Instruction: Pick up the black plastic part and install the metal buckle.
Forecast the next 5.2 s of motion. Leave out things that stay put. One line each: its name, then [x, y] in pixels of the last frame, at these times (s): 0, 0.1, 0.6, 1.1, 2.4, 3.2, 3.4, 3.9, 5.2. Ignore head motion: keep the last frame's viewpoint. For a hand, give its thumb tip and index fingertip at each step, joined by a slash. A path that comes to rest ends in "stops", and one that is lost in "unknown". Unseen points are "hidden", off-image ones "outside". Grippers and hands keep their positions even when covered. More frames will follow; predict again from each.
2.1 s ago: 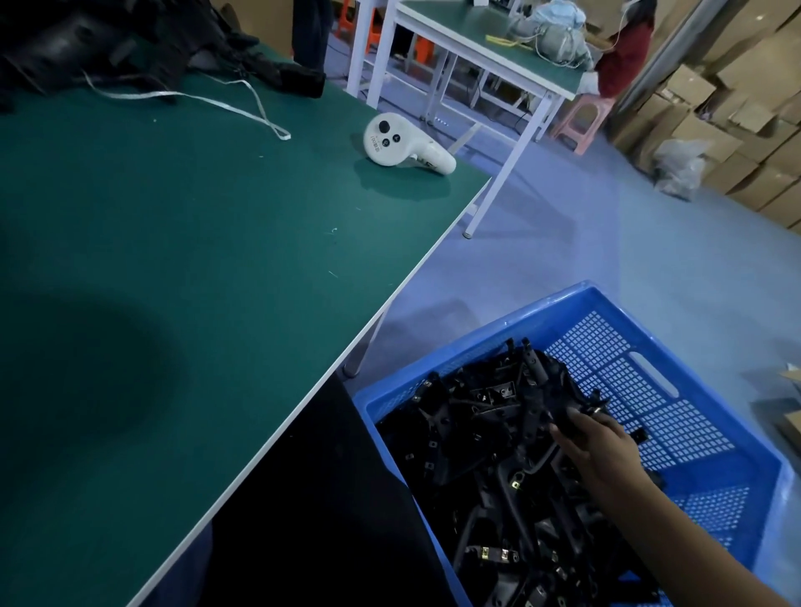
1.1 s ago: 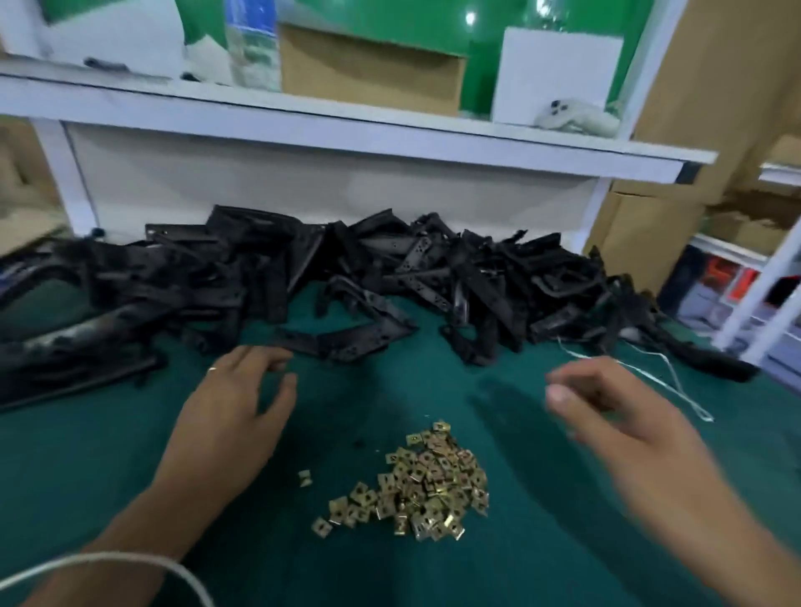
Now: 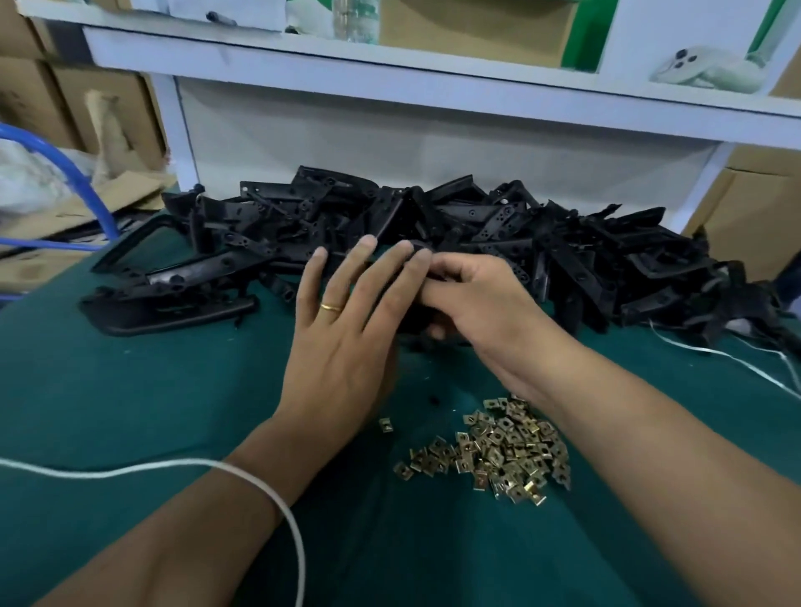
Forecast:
black angled plastic part: [413, 307] [401, 288] [338, 297] [391, 348] [438, 326] [452, 346] [449, 349] [449, 344] [447, 341]
black angled plastic part: [430, 343] [427, 352] [466, 339] stops
brass metal buckle clip: [386, 426] [386, 426] [386, 426] hidden [486, 303] [477, 324] [475, 334] [473, 325] [470, 321]
left hand: [387, 316]/[409, 251] [385, 320]/[408, 251] [360, 298]/[326, 248] [389, 316]/[396, 258] [418, 345]/[426, 284] [422, 359]/[440, 297] stops
right hand: [411, 282]/[393, 280] [407, 293]/[389, 284] [404, 394]/[396, 389] [395, 423]/[396, 414] [492, 314]/[486, 300] [482, 323]/[479, 337] [482, 330]/[479, 346] [479, 324]/[470, 338] [484, 327]/[474, 319]

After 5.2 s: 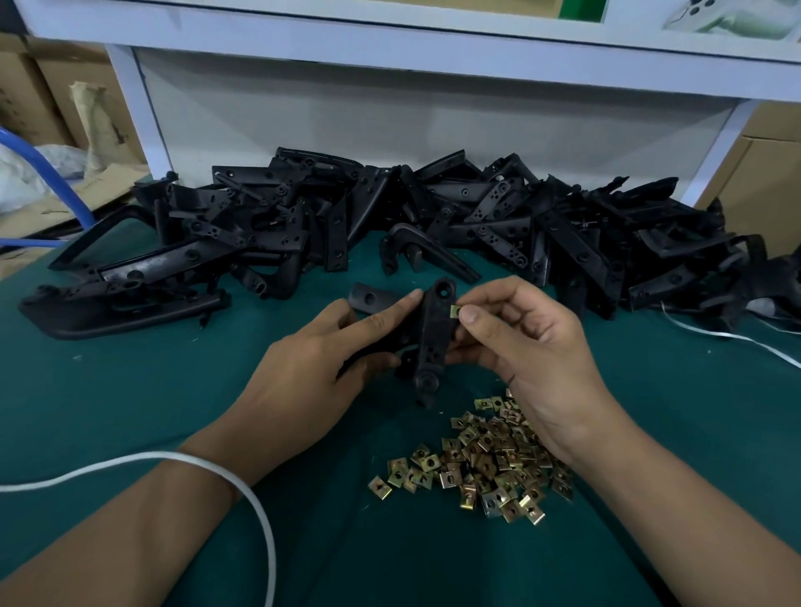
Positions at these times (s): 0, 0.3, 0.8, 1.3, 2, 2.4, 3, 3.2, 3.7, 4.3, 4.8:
black angled plastic part: [427, 335] [429, 335] [434, 331] [426, 300] [426, 309] [374, 286] [392, 302] [393, 300] [378, 288] [397, 307] [402, 318]
brass metal buckle clip: [454, 312] [456, 310] [454, 311] [471, 309] [465, 313] [391, 264] [414, 287] [414, 283] [397, 265] [415, 280] [422, 295]
brass metal buckle clip: hidden hidden hidden hidden hidden hidden hidden [426, 463] [429, 363] [433, 329] [428, 342]
left hand: [394, 356]/[416, 285] [389, 352]/[412, 283] [390, 353]/[416, 287] [391, 345]/[415, 275] [394, 348]/[415, 272] [353, 315]/[335, 251] [367, 325]/[357, 269] [367, 322]/[356, 271] [363, 316]/[347, 264] [378, 333]/[371, 271] [379, 342]/[378, 276]
right hand: [469, 318]/[459, 308] [469, 313]/[465, 307] [467, 315]/[464, 312] [445, 312]/[464, 351] [448, 309]/[460, 356] [416, 460]/[407, 451] [427, 431]/[427, 426] [419, 473]/[436, 445] [432, 365]/[439, 362] [439, 337]/[438, 322] [436, 350]/[436, 336]

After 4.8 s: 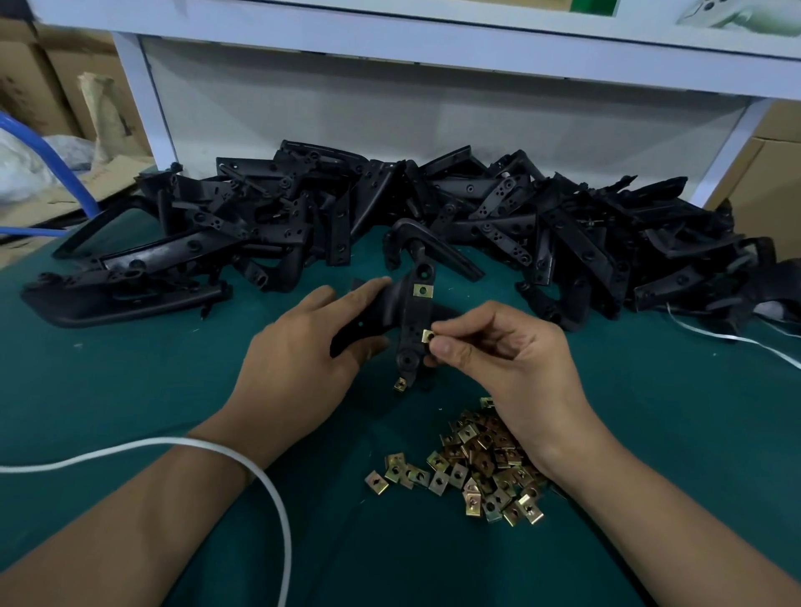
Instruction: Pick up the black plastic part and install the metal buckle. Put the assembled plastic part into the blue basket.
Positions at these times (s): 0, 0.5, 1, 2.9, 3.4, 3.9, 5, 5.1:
black angled plastic part: [403, 313] [411, 320] [417, 331] hidden hidden hidden hidden hidden
black angled plastic part: [449, 329] [449, 329] [449, 329] [449, 329] [449, 329] [426, 315] [386, 321] [386, 319]
brass metal buckle clip: [423, 290] [435, 300] [444, 311] hidden hidden hidden hidden hidden
brass metal buckle clip: [428, 337] [424, 344] [432, 364] hidden hidden hidden hidden hidden
left hand: [379, 336]/[379, 270] [382, 337]/[385, 275] [403, 351]/[408, 281] unknown
right hand: [436, 346]/[436, 331] [433, 354]/[447, 346] [436, 373]/[427, 366] unknown

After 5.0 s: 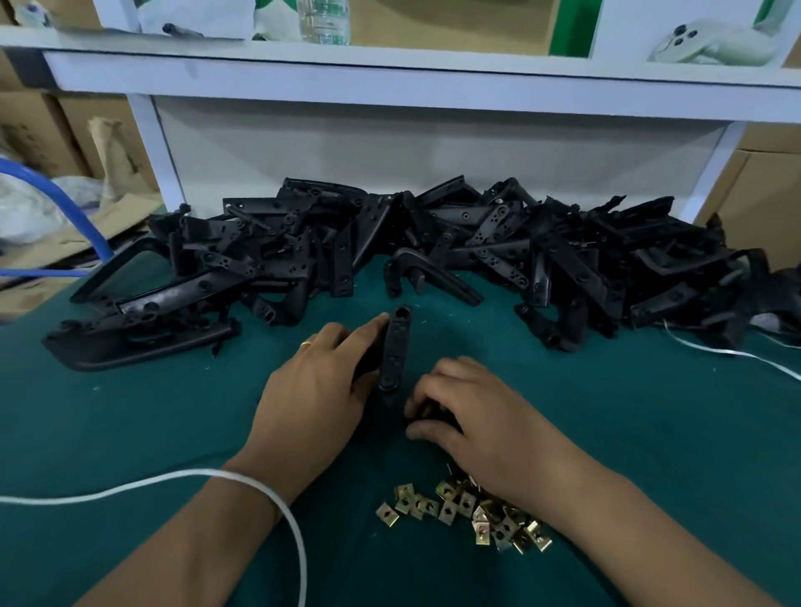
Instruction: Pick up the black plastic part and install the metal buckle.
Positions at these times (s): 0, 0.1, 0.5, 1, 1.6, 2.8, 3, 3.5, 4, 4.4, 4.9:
black angled plastic part: [390, 353] [389, 352] [393, 363] [406, 373] [415, 388] [397, 358] [396, 356] [400, 359] [403, 359] [408, 358] [407, 349]
brass metal buckle clip: hidden hidden hidden [439, 354] [439, 363] [415, 338] [413, 335] [415, 339] [416, 338] [421, 337] [416, 324]
brass metal buckle clip: hidden hidden hidden hidden hidden [491, 430] [490, 429] [473, 379] [466, 387] [461, 359] [421, 370]
left hand: [371, 373]/[381, 307] [371, 374]/[386, 310] [374, 385]/[402, 313] [388, 395]/[422, 312] [389, 393]/[430, 321] [378, 376]/[402, 302] [374, 374]/[400, 300] [378, 377]/[400, 303] [379, 375]/[401, 302] [389, 377]/[407, 300] [386, 371]/[399, 291]
right hand: [403, 422]/[404, 413] [409, 409]/[415, 416] [471, 340]/[462, 349] [455, 356]/[445, 351] [451, 360]/[460, 357] [491, 434]/[490, 420] [490, 438]/[492, 423] [480, 366]/[478, 363] [465, 394]/[468, 384] [454, 373]/[452, 346] [430, 380]/[421, 366]

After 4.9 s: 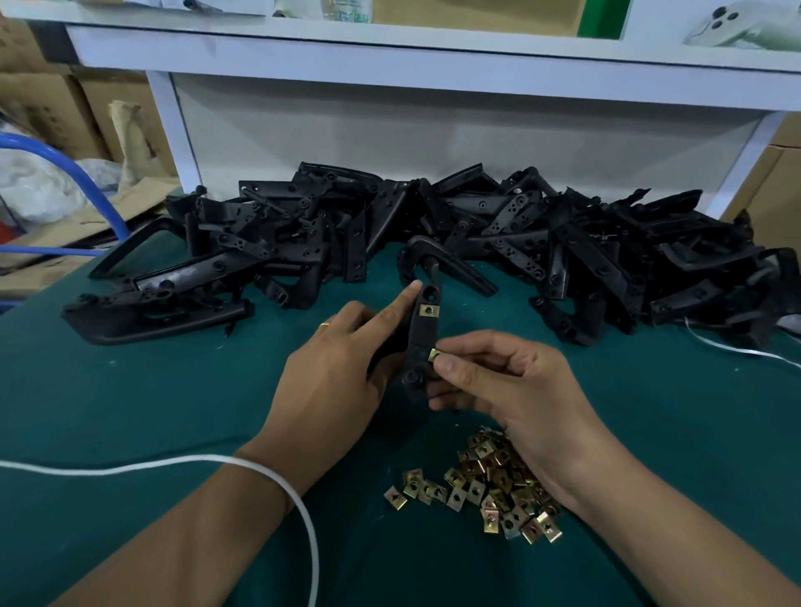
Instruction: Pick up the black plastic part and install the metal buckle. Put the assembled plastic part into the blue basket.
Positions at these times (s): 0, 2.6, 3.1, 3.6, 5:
black angled plastic part: [567, 320] [567, 320] [570, 325] [553, 314] [427, 348]

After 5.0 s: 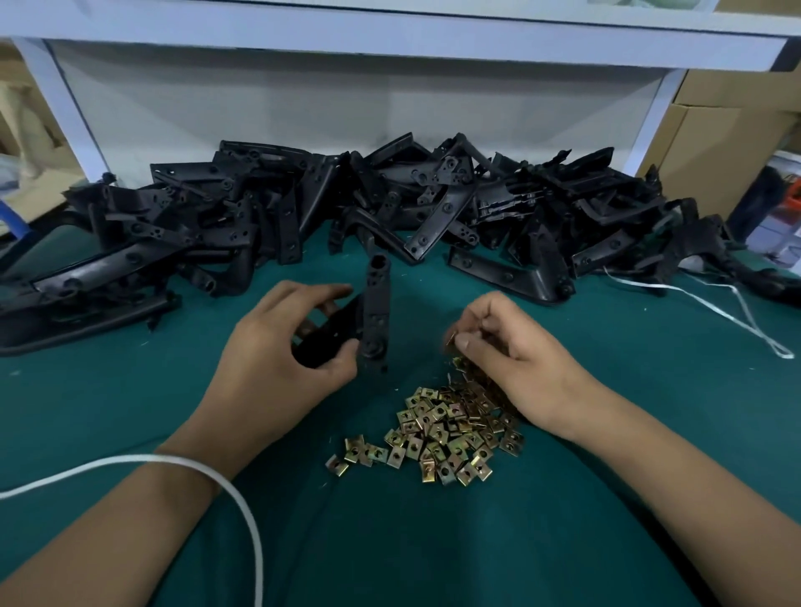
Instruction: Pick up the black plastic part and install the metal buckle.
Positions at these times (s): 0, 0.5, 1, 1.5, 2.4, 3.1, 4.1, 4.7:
black angled plastic part: [363, 319] [378, 331] [407, 350] [404, 345] [418, 350] [369, 312] [385, 325] [397, 320]
brass metal buckle clip: hidden hidden [431, 334] [431, 330] [427, 323] [374, 288] [390, 300] [400, 294]
brass metal buckle clip: hidden hidden hidden hidden hidden hidden [451, 330] [414, 342]
left hand: [353, 350]/[353, 293] [384, 358]/[390, 281] [386, 361]/[402, 284] [384, 359]/[401, 279] [391, 347]/[405, 276] [349, 329]/[349, 246] [360, 337]/[364, 258] [373, 329]/[368, 253]
right hand: [459, 339]/[459, 338] [455, 336]/[452, 308] [439, 342]/[434, 321] [444, 337]/[434, 321] [441, 323]/[438, 311] [467, 333]/[469, 339] [459, 344]/[449, 315] [424, 352]/[417, 340]

